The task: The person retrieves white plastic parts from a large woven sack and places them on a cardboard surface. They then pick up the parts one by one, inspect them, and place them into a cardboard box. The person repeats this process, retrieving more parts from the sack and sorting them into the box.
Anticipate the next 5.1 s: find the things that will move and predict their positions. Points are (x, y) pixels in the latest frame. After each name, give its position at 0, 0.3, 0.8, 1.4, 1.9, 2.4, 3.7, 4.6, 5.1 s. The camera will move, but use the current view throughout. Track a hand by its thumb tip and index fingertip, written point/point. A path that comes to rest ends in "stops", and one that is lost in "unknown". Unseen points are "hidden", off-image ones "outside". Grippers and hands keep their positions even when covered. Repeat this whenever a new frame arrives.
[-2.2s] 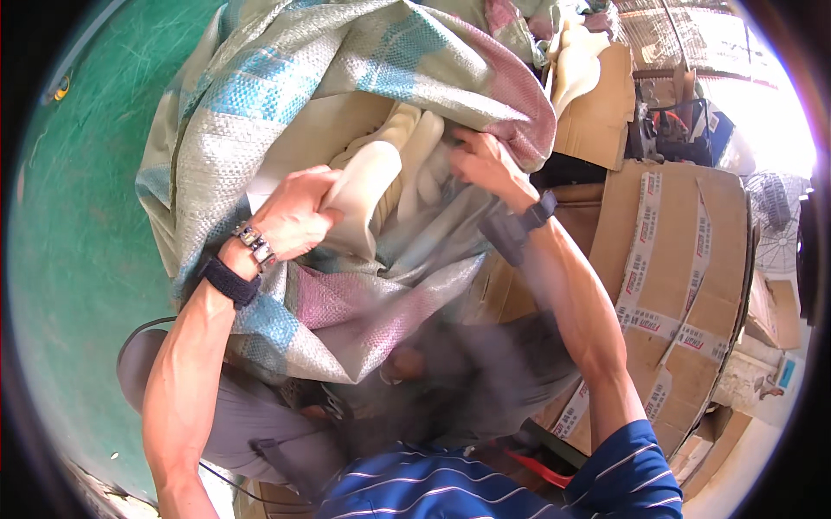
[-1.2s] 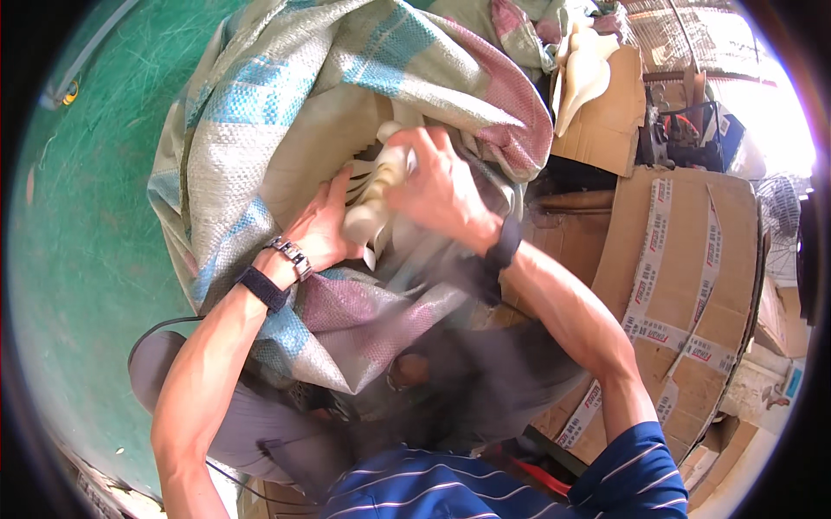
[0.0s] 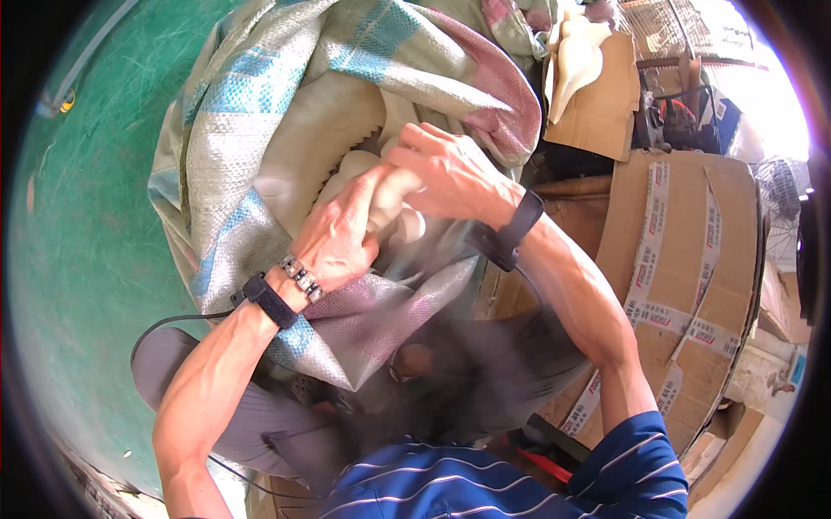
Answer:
stack of white saddle-shaped pads: (386, 201) (379, 199) (383, 186) (367, 174) (371, 177) (366, 175) (375, 192) (362, 180) (374, 187)
left hand: (371, 231)/(376, 161) (390, 241)/(362, 154) (396, 228)/(365, 161) (382, 221)/(381, 176) (370, 210)/(354, 179) (367, 194)/(347, 139) (385, 247)/(390, 179) (373, 237)/(388, 170) (377, 231)/(392, 170)
right hand: (412, 192)/(387, 163) (392, 197)/(370, 170) (406, 189)/(387, 161) (404, 163)/(402, 137) (379, 200)/(380, 146) (397, 194)/(381, 152) (399, 221)/(410, 159) (386, 189)/(365, 150) (483, 56)/(485, 36)

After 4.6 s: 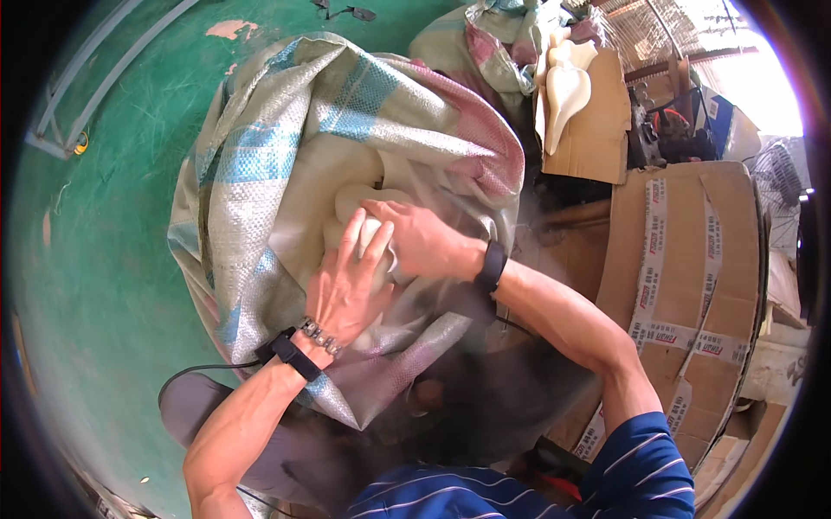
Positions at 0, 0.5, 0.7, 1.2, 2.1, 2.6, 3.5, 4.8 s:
left hand: (381, 285)/(389, 225) (383, 280)/(393, 224) (381, 282)/(388, 223) (382, 276)/(396, 220) (385, 281)/(391, 215) (382, 276)/(390, 216) (367, 326)/(341, 261) unknown
right hand: (391, 239)/(368, 204) (473, 102)/(473, 81) (417, 152)/(408, 143) (393, 129)/(401, 98) (350, 152)/(365, 121) (384, 171)/(382, 136) (401, 201)/(398, 157) (778, 302)/(776, 258)

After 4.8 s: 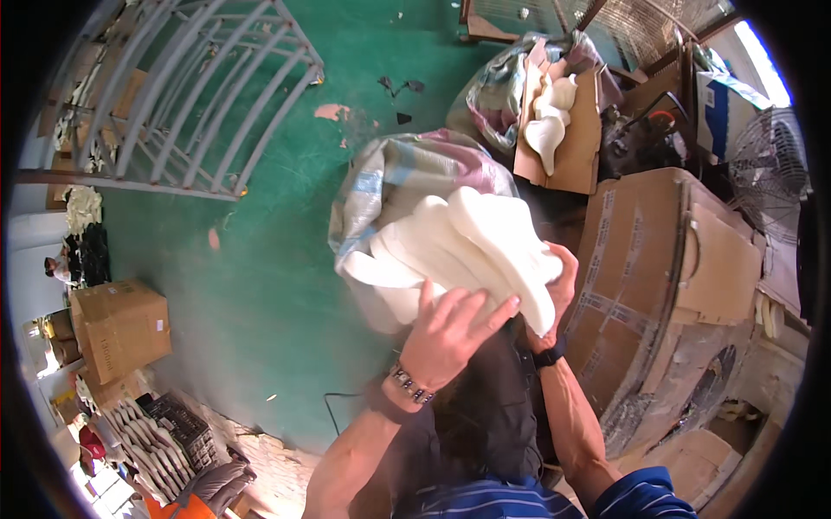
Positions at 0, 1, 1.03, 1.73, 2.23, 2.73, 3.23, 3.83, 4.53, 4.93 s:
stack of white saddle-shaped pads: (461, 253) outside outside (640, 515) outside (634, 518) (630, 518) stops
left hand: (471, 324)/(515, 299) outside outside outside/(664, 503) (633, 518)/(651, 513) (632, 516)/(651, 511) (632, 514)/(653, 503) outside/(643, 516) outside outside
right hand: (518, 265)/(550, 246) outside outside outside outside outside/(650, 513) outside/(639, 514) outside/(627, 518) stops

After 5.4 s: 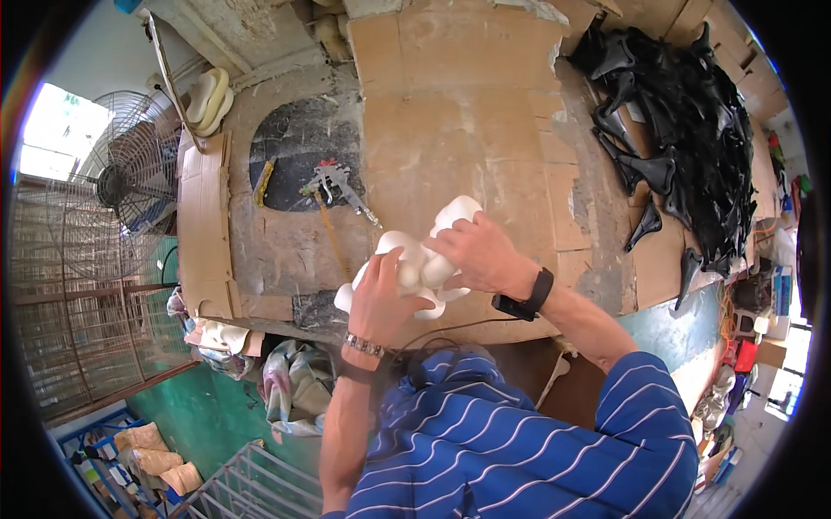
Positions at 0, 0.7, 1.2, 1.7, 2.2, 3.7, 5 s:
stack of white saddle-shaped pads: (419, 259) (429, 236) (422, 235) (430, 246) (408, 259) (430, 234) (440, 131)
left hand: (431, 300)/(401, 252) (416, 288)/(412, 260) (414, 294)/(402, 263) (389, 284)/(368, 271) (390, 278)/(368, 265) (417, 286)/(399, 246) (452, 191)/(417, 163)
right hand: (451, 280)/(430, 245) (464, 250)/(445, 235) (436, 275)/(421, 256) (484, 222)/(478, 196) (505, 211)/(500, 181) (465, 213)/(459, 173) (465, 163)/(478, 149)

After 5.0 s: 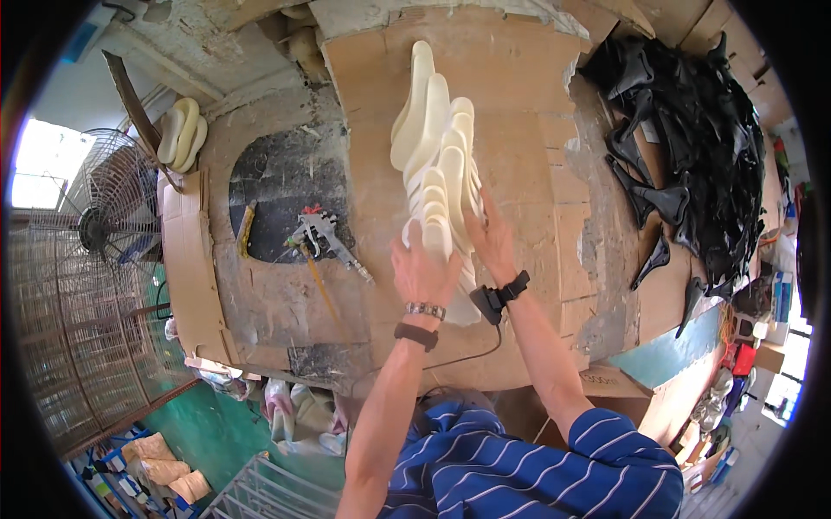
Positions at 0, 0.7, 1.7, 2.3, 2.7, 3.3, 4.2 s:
stack of white saddle-shaped pads: (439, 169) (442, 200) (447, 217) stops
metal spray gun with green ring: (325, 236) (325, 236) (313, 242) outside outside outside outside
left hand: (452, 254)/(412, 222) (443, 296)/(404, 265) (340, 256)/(359, 260) (495, 516)/(501, 508) (435, 478)/(442, 468) (434, 428)/(437, 416) (432, 324)/(423, 312)
right hand: (467, 216)/(482, 195) (485, 254)/(494, 226) (487, 458)/(503, 443) (528, 517)/(551, 501) outside outside outside

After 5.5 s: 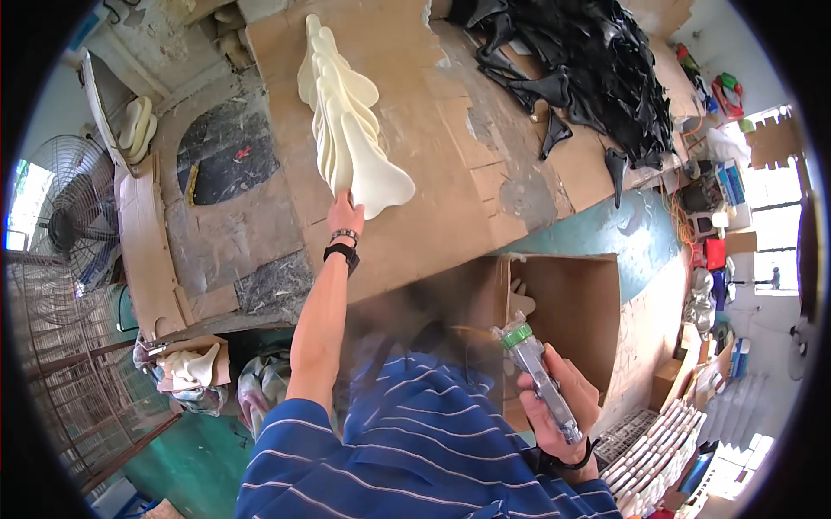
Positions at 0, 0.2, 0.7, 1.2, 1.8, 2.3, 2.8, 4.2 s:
metal spray gun with green ring: (538, 374) (519, 361) (521, 334) (506, 349) (511, 323) (484, 308) (469, 300) (502, 274)
white saddle-shaped pad: (377, 175) (365, 198) (360, 195) (475, 228) (511, 191) stops
white saddle-shaped pad: hidden hidden hidden (353, 149) (351, 147) (306, 236) (360, 149) hidden
left hand: (357, 206)/(348, 193) (341, 227)/(334, 215) (333, 223)/(326, 210) (433, 252)/(425, 237) (335, 183)/(327, 173) (294, 270)/(289, 264) (331, 176)/(327, 165) (326, 176)/(319, 168)
right hand: (523, 391)/(543, 347) (510, 380)/(523, 334) (507, 358)/(525, 304) (497, 372)/(509, 321) (492, 345)/(511, 291) (479, 335)/(483, 277) (453, 328)/(470, 268) (488, 292)/(505, 245)

